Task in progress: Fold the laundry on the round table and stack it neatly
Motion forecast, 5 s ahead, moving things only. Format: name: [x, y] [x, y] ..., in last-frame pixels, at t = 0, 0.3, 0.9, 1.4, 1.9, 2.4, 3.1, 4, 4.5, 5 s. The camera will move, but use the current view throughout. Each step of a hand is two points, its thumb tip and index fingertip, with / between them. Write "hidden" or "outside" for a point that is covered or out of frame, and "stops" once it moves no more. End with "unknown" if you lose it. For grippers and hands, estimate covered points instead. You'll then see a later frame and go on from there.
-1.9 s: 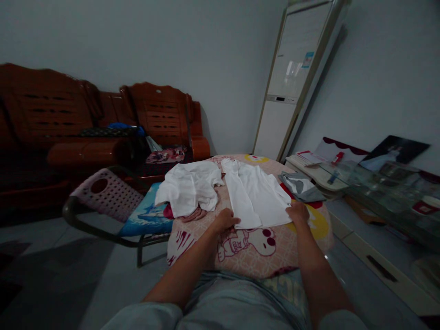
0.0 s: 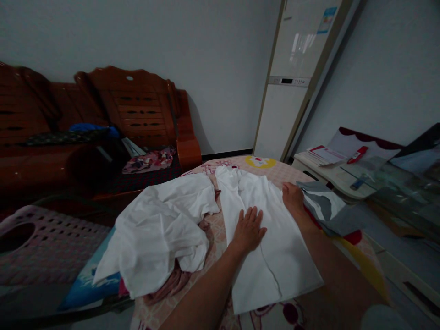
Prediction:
right hand: [284, 186]/[280, 185] [274, 188]/[275, 191] [255, 208]/[253, 210] [265, 186]/[262, 183] [279, 175]/[278, 167] [279, 192]/[289, 192] [285, 185]/[283, 186] [250, 174]/[248, 171] [278, 197]/[276, 193] [313, 231]/[314, 234]

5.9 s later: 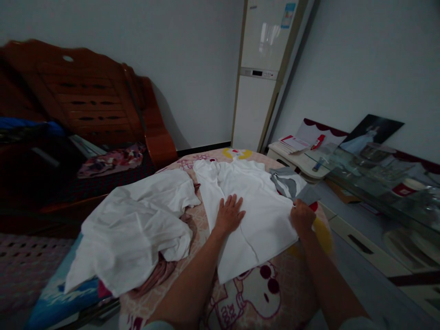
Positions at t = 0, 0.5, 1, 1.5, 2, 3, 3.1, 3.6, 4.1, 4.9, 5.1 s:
right hand: [295, 205]/[293, 204] [284, 192]/[282, 191] [273, 175]/[271, 176] [254, 188]/[254, 182] [263, 202]/[263, 192] [300, 211]/[301, 212] [301, 211]/[301, 212] [296, 212]/[296, 213] [268, 220]/[269, 226] unknown

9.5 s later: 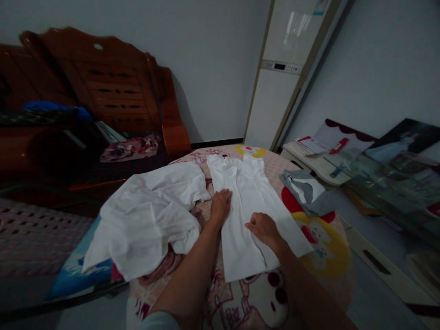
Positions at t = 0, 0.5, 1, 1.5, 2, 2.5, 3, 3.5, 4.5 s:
left hand: [227, 199]/[233, 193] [230, 198]/[233, 192] [244, 211]/[246, 199] [252, 217]/[251, 202] [254, 219]/[255, 205] [259, 224]/[257, 206] [245, 209]/[240, 196] [248, 210]/[244, 196] [266, 276]/[267, 246]
right hand: [247, 223]/[250, 226] [254, 237]/[248, 222] [263, 254]/[254, 229] [279, 231]/[278, 230] [270, 222]/[269, 221] [265, 214]/[264, 205] [243, 187]/[241, 189] [237, 182]/[237, 179] [282, 241]/[274, 232]

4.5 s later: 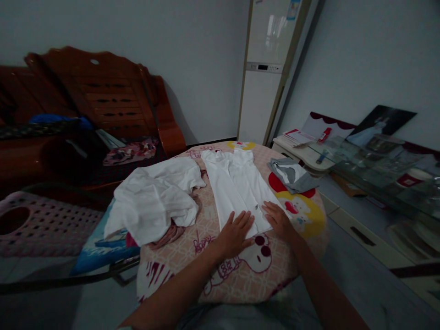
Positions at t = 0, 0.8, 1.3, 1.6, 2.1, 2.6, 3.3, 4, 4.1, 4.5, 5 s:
white T-shirt: [238, 190] [239, 186] [235, 176] [236, 176] [239, 186] [241, 198] [239, 200] [238, 202] [238, 202] [237, 203] [236, 200]
left hand: [254, 241]/[254, 219] [234, 230]/[245, 222] [220, 183]/[225, 171] [226, 206]/[234, 196] [224, 215]/[233, 214] [248, 204]/[250, 199] [258, 206]/[260, 194] [257, 204]/[259, 195] [252, 197]/[256, 195] [219, 168]/[220, 164] [215, 165]/[214, 165]
right hand: [268, 214]/[261, 208] [280, 215]/[271, 213] [261, 174]/[255, 169] [260, 196]/[252, 192] [268, 208]/[262, 209] [261, 209]/[266, 216] unknown

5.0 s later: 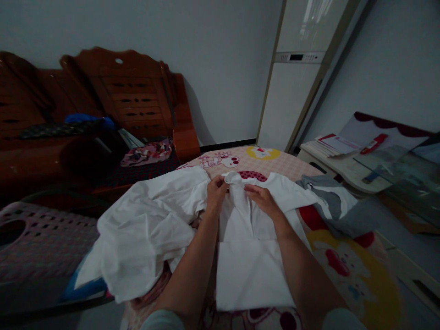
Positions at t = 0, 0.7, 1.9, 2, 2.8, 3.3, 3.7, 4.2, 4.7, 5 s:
left hand: [230, 183]/[229, 182] [225, 188]/[229, 183] [229, 169]/[226, 170] [231, 170]/[227, 171] [225, 169]/[222, 167] [227, 170]/[222, 165] [224, 190]/[228, 184] [228, 192]/[232, 188] stops
right hand: [247, 193]/[243, 187] [257, 204]/[256, 200] [281, 178]/[278, 176] [281, 174]/[277, 171] [279, 173]/[277, 174] [277, 177]/[280, 170] [264, 194]/[264, 193] [241, 197]/[237, 197] [261, 188]/[259, 186] [262, 189]/[263, 189]

